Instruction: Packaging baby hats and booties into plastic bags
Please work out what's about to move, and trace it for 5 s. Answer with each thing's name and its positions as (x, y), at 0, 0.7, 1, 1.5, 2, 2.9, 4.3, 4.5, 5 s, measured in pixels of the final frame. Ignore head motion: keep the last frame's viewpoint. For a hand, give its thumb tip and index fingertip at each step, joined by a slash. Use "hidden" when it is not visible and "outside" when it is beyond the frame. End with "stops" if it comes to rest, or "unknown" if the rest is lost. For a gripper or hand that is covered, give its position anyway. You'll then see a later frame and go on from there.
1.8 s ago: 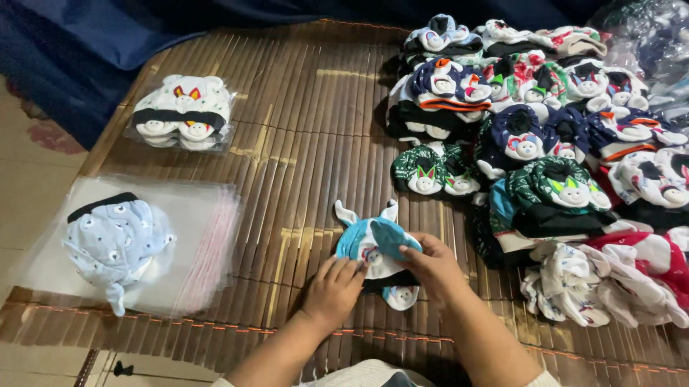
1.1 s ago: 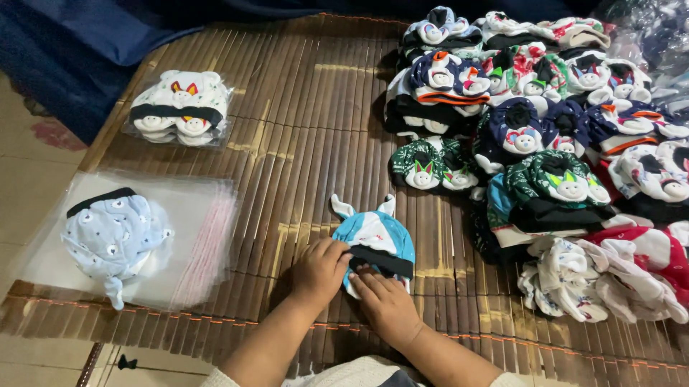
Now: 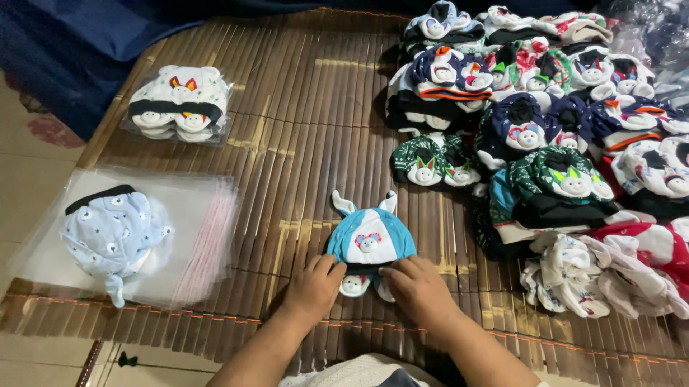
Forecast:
left hand: (339, 277)/(342, 266) (337, 276)/(340, 270) (343, 264)/(346, 252) (369, 251)/(367, 220) (344, 298)/(343, 279) (358, 306)/(356, 287) (181, 252)/(180, 248) (181, 255)/(179, 248) (185, 264)/(183, 257)
right hand: (390, 284)/(383, 270) (409, 290)/(405, 275) (403, 267)/(401, 258) (376, 254)/(374, 227) (375, 254)/(375, 227) (352, 273)/(354, 235) (370, 253)/(376, 229) (320, 257)/(317, 235) (221, 258)/(205, 238)

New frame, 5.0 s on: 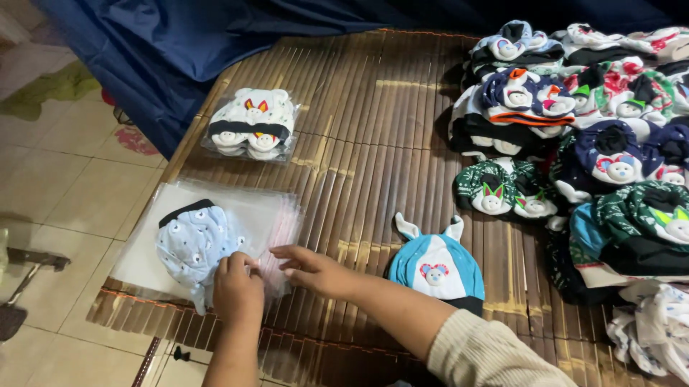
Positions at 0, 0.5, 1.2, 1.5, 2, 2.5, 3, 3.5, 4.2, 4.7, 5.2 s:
teal and white baby hat: (436, 272) (436, 272) (436, 272) (436, 272) (436, 272) (436, 272) (436, 272) (436, 272) (442, 276) (493, 269) (493, 272)
pair of white baby booties: (432, 319) (432, 319) (432, 319) (432, 319) (432, 319) (432, 319) (432, 319) (432, 319) (436, 321) (498, 314) hidden
clear plastic bag: (216, 242) (219, 240) (225, 242) (260, 234) (355, 210) (376, 217) (365, 227) stops
left hand: (252, 275)/(251, 268) (252, 275)/(252, 267) (275, 271)/(241, 241) (272, 271)/(228, 245) (259, 260)/(224, 253) (253, 250)/(218, 234) (395, 290)/(393, 255) (383, 283)/(385, 259) stops
right hand: (289, 274)/(274, 252) (272, 255)/(258, 247) (300, 240)/(284, 239) (344, 203)/(326, 208) (430, 187)/(418, 192) (440, 237)/(437, 228) (421, 287)/(411, 264) (464, 281)/(484, 282) (443, 293)/(468, 272) (510, 275)/(524, 260) (452, 296)/(471, 266)

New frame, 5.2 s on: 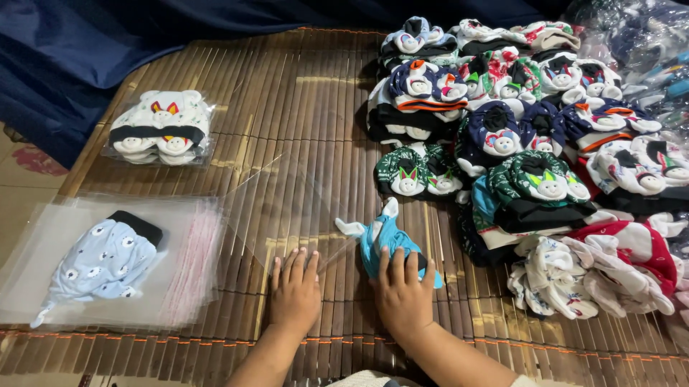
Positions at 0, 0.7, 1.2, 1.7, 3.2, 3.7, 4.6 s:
teal and white baby hat: (390, 247) (393, 242) (395, 242) (398, 233) (379, 276) (379, 261) (375, 274)
clear plastic bag: (291, 220) (289, 220) (300, 218) (309, 210) (318, 204) (319, 212) (322, 215)
left hand: (317, 279)/(315, 253) (312, 279)/(312, 266) (307, 273)/(311, 252) (311, 259)/(314, 267) (318, 264)/(327, 240) (327, 278)/(341, 252) (334, 275)/(354, 264)
right hand: (375, 279)/(387, 248) (386, 281)/(388, 269) (385, 281)/(388, 273) (397, 262)/(393, 257) (403, 310)/(390, 293) (398, 297)/(390, 272) (392, 312)/(381, 285)

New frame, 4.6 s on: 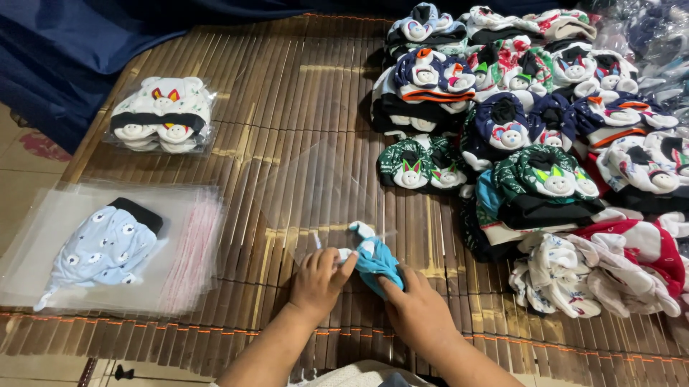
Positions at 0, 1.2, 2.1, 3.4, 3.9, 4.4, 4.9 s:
teal and white baby hat: (377, 264) (365, 251) (352, 240) (332, 221) (325, 217) (329, 219) (334, 217)
clear plastic bag: (325, 204) (338, 224) (342, 237) (341, 237) (340, 235) (342, 244) (349, 243)
left hand: (336, 265)/(356, 255) (370, 286)/(375, 260) (377, 293)/(383, 269) (379, 303)/(391, 283) (375, 302)/(387, 282) (362, 335)/(374, 289) (306, 261)/(285, 235)
right hand: (393, 303)/(382, 277) (393, 302)/(393, 264) (367, 303)/(370, 265) (348, 274)/(334, 253) (343, 272)/(331, 248) (390, 328)/(384, 319) (403, 233)/(405, 229)

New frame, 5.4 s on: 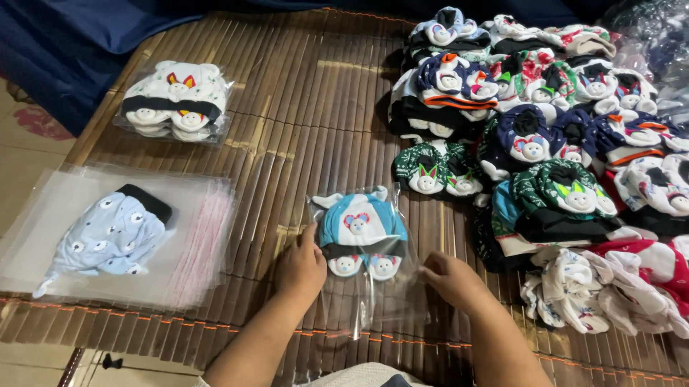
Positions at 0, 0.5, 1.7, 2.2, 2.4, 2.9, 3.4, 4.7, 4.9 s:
left hand: (317, 251)/(314, 226) (356, 231)/(357, 200) (349, 227)/(347, 203) (323, 257)/(314, 243) (322, 257)/(312, 244) (323, 260)/(315, 246) (324, 259)/(315, 245) (314, 273)/(311, 275) (315, 275)/(310, 277)
right hand: (424, 273)/(426, 271) (364, 230)/(365, 202) (373, 230)/(376, 200) (404, 269)/(411, 243) (402, 268)/(409, 246) (402, 266)/(410, 244) (401, 255)/(410, 247) (415, 275)/(416, 271) (416, 275)/(416, 272)

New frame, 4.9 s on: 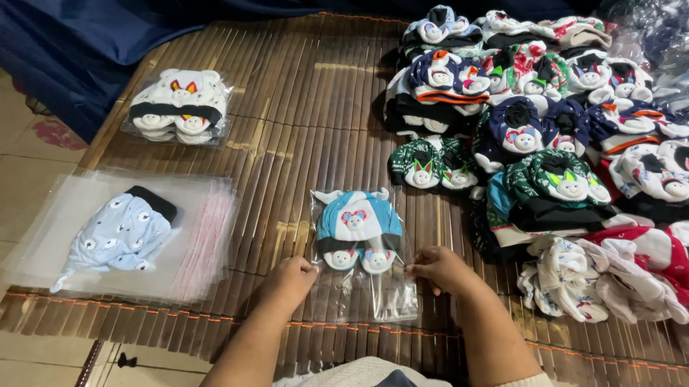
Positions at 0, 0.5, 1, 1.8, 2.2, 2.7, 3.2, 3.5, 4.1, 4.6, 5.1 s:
teal and white baby hat: (357, 220) (359, 219) (359, 216) (358, 215) (364, 212) (362, 223) (363, 224) (370, 227) stops
pair of white baby booties: (358, 259) (359, 257) (360, 255) (360, 249) (365, 239) (366, 260) (365, 261) (368, 265) (366, 265) (369, 269) (366, 271)
clear plastic bag: (361, 254) (362, 254) (361, 253) (360, 229) (365, 224) (364, 233) (364, 234) (369, 239) stops
left hand: (314, 271)/(310, 274) (311, 269)/(315, 269) (317, 266)/(315, 265) (307, 258)/(316, 258) (310, 249)/(316, 252) (320, 276)/(324, 271) (317, 264)/(317, 265) (320, 263)/(316, 263) (323, 246)/(316, 250) (326, 244)/(317, 248) (327, 225)/(323, 231)
right hand: (413, 270)/(414, 267) (412, 268)/(411, 264) (411, 263)/(411, 262) (419, 258)/(416, 257) (424, 257)/(422, 252) (414, 272)/(418, 268) (416, 262)/(422, 264) (419, 270)/(423, 272) (417, 250)/(424, 258) (422, 251)/(429, 253) (418, 234)/(424, 239)

